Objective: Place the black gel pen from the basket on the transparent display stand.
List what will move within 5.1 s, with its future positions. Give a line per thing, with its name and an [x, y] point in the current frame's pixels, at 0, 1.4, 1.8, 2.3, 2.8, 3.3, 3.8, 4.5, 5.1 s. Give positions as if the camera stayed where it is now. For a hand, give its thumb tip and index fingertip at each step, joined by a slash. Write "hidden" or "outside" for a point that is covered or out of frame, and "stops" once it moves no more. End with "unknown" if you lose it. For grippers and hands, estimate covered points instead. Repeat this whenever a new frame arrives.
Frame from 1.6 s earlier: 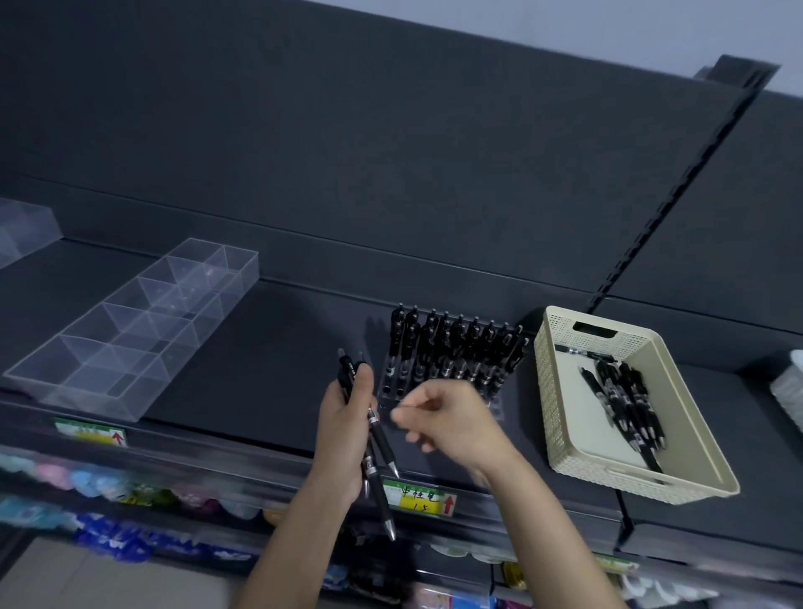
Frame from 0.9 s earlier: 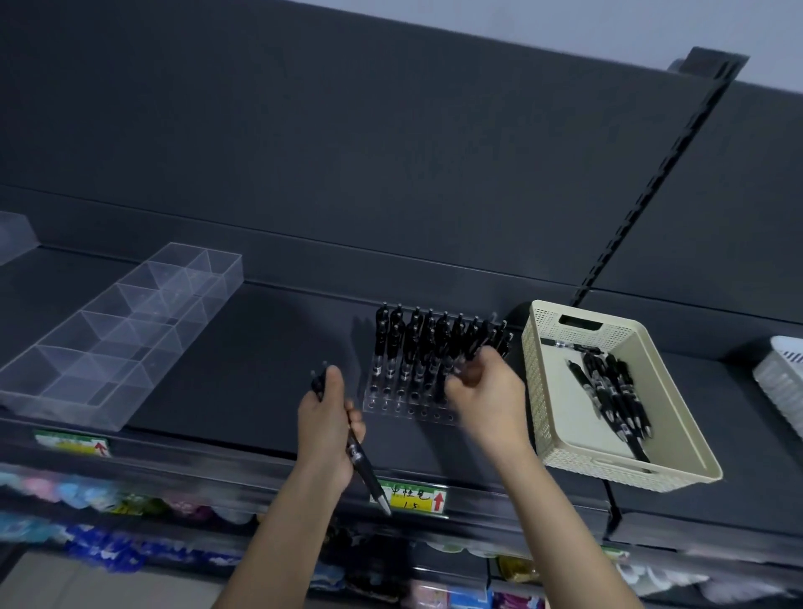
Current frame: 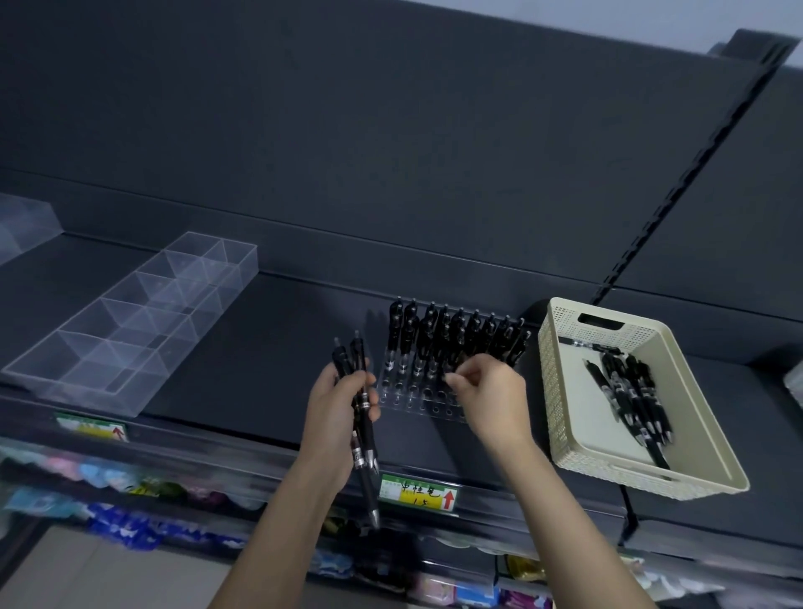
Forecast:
small bunch of black gel pens: [360, 421] [381, 426] [383, 431] [404, 417] hidden hidden hidden hidden hidden
black gel pen: hidden [479, 363] [472, 370] [495, 368] [503, 359] [495, 370] hidden hidden hidden
black gel pen: hidden hidden hidden hidden [409, 428] [418, 402] [479, 389] [505, 368] [502, 377]
left hand: [366, 372]/[373, 365] [393, 365]/[397, 373] [405, 389]/[414, 391] [434, 379]/[441, 388] [409, 377]/[421, 374] [433, 367]/[434, 357] [452, 367]/[447, 343] [404, 385]/[399, 374] [397, 387]/[381, 369]
right hand: [450, 369]/[455, 377] [474, 347]/[476, 343] [470, 351]/[478, 359] [509, 340]/[523, 361] [502, 340]/[509, 344] [489, 360]/[498, 352] [479, 398]/[481, 398] [506, 364]/[508, 366] [501, 386]/[504, 375]

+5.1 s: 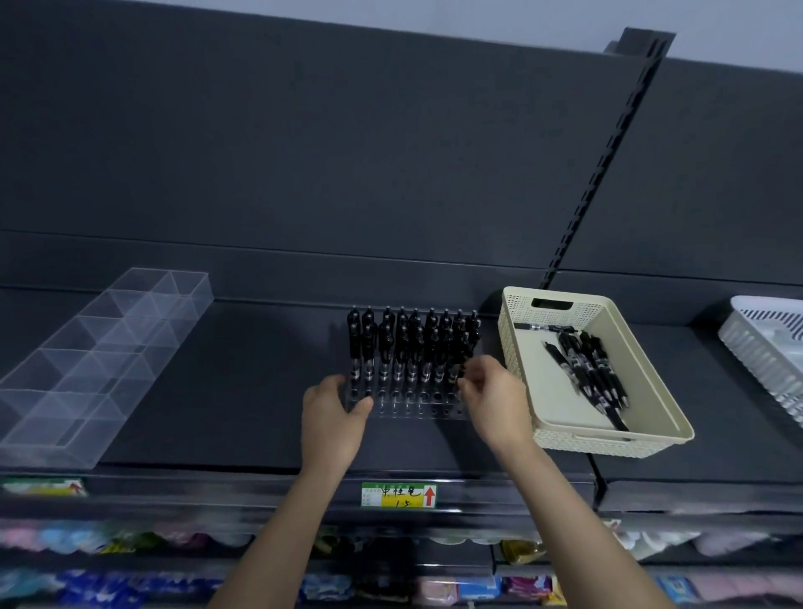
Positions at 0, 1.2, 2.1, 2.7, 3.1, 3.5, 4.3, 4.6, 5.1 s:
large bunch of black gel pens: [591, 373] [591, 373] [594, 366] [551, 328] [540, 322] [535, 319] [535, 321] [530, 319] [524, 314]
black gel pen: [542, 328] [542, 328] [542, 328] [542, 328] [542, 328] [542, 328] [554, 343] [552, 330] [573, 322]
black gel pen: hidden hidden hidden [595, 367] [572, 368] [551, 337] [600, 341] [611, 350] [556, 401]
left hand: [366, 394]/[348, 379] [608, 374]/[594, 363] [614, 368]/[622, 367] [569, 329]/[570, 326] [562, 310]/[550, 310] [557, 309]/[548, 307] [567, 321]/[552, 311] [561, 318]/[544, 309] [551, 308]/[541, 303]
right hand: [464, 378]/[466, 367] [659, 356]/[647, 354] [649, 363]/[633, 357] [631, 345]/[613, 324] [576, 362]/[576, 344] [557, 345]/[549, 337] [570, 331]/[572, 329] [576, 343]/[575, 339] [563, 416]/[557, 414]

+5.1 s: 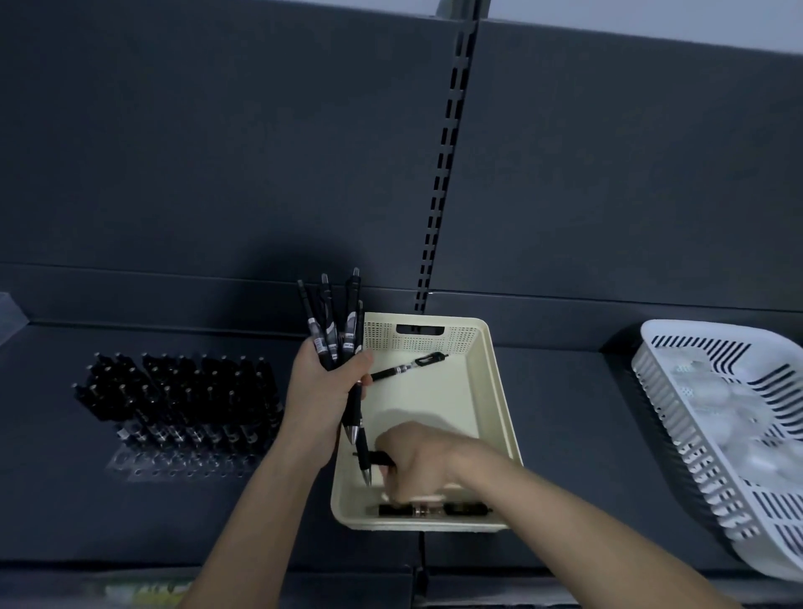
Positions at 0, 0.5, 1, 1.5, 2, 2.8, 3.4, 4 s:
large bunch of black gel pens: [341, 358] [343, 351] [433, 351] [441, 361] [383, 362] outside outside outside
black gel pen: [406, 367] [407, 366] [486, 361] [507, 366] [459, 349] [52, 525] [29, 506] [64, 466]
black gel pen: [391, 461] [435, 416] [524, 378] [540, 392] [515, 419] [262, 560] [216, 480] [235, 427]
black gel pen: [433, 509] [442, 425] [531, 364] [550, 375] [531, 398] [312, 539] [286, 479] [269, 412]
left hand: [370, 352]/[357, 345] [374, 352]/[360, 343] [423, 375]/[424, 367] [428, 380]/[423, 365] [415, 365]/[408, 350] outside outside [17, 449]/[7, 452]
right hand: [397, 481]/[396, 476] [409, 398]/[404, 397] [505, 333]/[513, 335] [527, 334]/[530, 339] [498, 351]/[509, 353] [308, 456]/[276, 464] [271, 415]/[260, 447] [243, 391]/[266, 403]

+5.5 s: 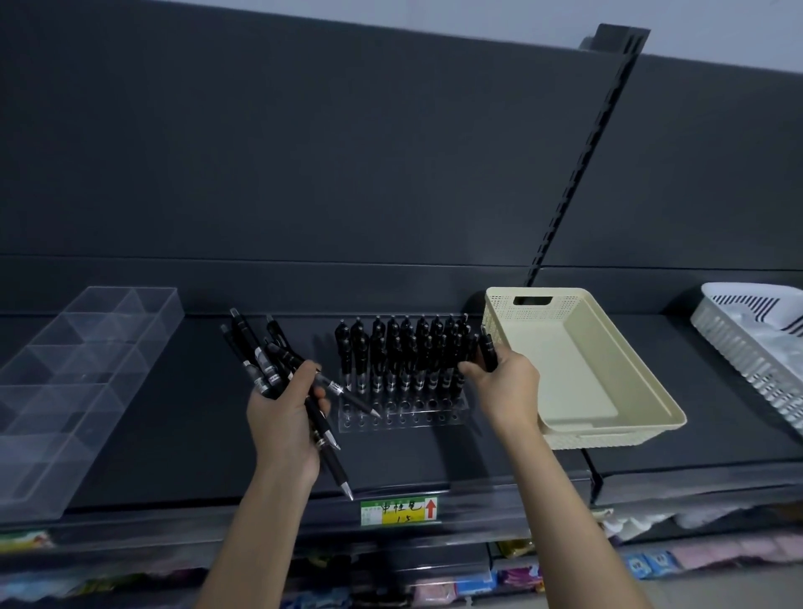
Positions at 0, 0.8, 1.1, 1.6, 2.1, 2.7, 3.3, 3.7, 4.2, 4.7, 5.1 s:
large bunch of black gel pens: [281, 383] [261, 403] [248, 405] [234, 410] [228, 413] [258, 400] [253, 415] [260, 415] [278, 411] [273, 412] [270, 410]
black gel pen: [329, 383] [308, 397] [297, 402] [284, 405] [281, 408] [322, 385] [363, 388] [362, 389] hidden hidden hidden
black gel pen: [489, 358] [493, 397] [427, 363] [363, 370] [347, 385] hidden hidden hidden hidden hidden hidden
black gel pen: hidden hidden hidden hidden hidden hidden hidden hidden [313, 396] [387, 350] [389, 376]
left hand: [315, 364]/[304, 368] [296, 381]/[286, 383] [284, 383]/[273, 388] [270, 385]/[255, 386] [270, 388]/[256, 388] [297, 382]/[288, 382] [289, 394]/[277, 394] [295, 395]/[286, 397] [315, 398]/[318, 392] [307, 402]/[296, 399] [305, 396]/[295, 392]
right hand: [461, 360]/[470, 367] [490, 372]/[477, 383] [414, 338]/[418, 366] [346, 358]/[366, 373] [335, 379]/[362, 397] [332, 404]/[336, 411] [366, 388]/[372, 398] [363, 393]/[371, 409] [318, 378]/[317, 386] [388, 345]/[394, 354] [386, 364]/[389, 364]

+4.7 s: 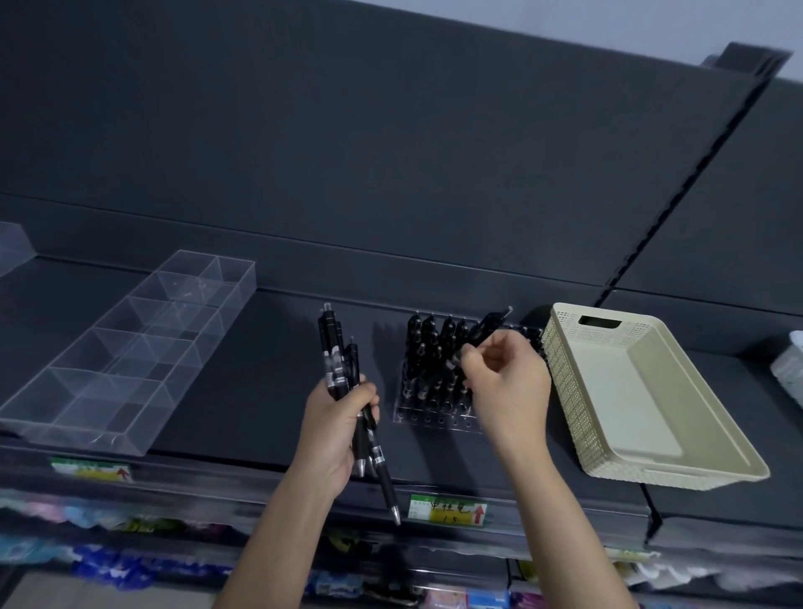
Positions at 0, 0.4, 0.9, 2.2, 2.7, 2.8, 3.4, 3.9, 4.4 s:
large bunch of black gel pens: [346, 392] [343, 389] [342, 391] [339, 393] [363, 386] [381, 386] [390, 390] [375, 387] [428, 383]
black gel pen: [467, 349] [458, 375] [448, 387] hidden hidden hidden hidden hidden hidden
black gel pen: hidden hidden hidden [360, 408] [400, 388] [422, 391] [511, 372] [481, 385] hidden
black gel pen: hidden hidden hidden hidden hidden hidden hidden [394, 407] [469, 390]
left hand: [378, 388]/[370, 383] [377, 382]/[367, 377] [378, 381]/[369, 374] [368, 394]/[366, 387] [397, 392]/[396, 378] [414, 398]/[412, 382] [414, 404]/[415, 392] [402, 396]/[395, 388] [455, 412]/[456, 396]
right hand: [467, 345]/[475, 354] [457, 363]/[459, 364] [447, 380]/[450, 383] [465, 379]/[470, 388] [450, 392]/[453, 399] [441, 386]/[442, 389] [508, 359]/[509, 358] [480, 379]/[483, 390] [460, 392]/[476, 413]

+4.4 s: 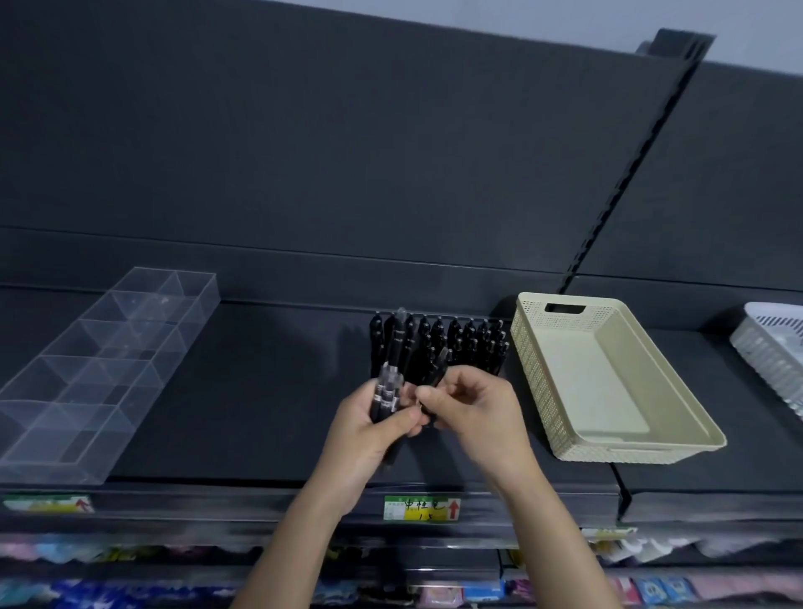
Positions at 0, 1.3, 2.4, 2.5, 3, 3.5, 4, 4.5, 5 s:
large bunch of black gel pens: [389, 383] [397, 382] [410, 379] [407, 383] [437, 386] hidden hidden hidden hidden
black gel pen: hidden [425, 391] [480, 382] [477, 381] hidden hidden hidden hidden hidden
black gel pen: hidden hidden hidden hidden hidden [525, 369] [490, 379] [493, 383] hidden
black gel pen: hidden hidden hidden hidden hidden [436, 384] [434, 391] [443, 393] [493, 389]
left hand: [418, 410]/[418, 394] [405, 390]/[413, 401] [408, 399]/[427, 399] [407, 400]/[425, 402] [433, 403]/[449, 414] [442, 397]/[445, 412] [424, 405]/[439, 408] [438, 410]/[447, 400] [459, 414]/[467, 402]
right hand: [421, 390]/[437, 409] [456, 392]/[457, 391] [477, 381]/[483, 396] [477, 380]/[483, 396] [476, 373]/[474, 387] [539, 347]/[536, 349] [480, 370]/[495, 367] [485, 384]/[499, 382] [503, 383]/[518, 395]

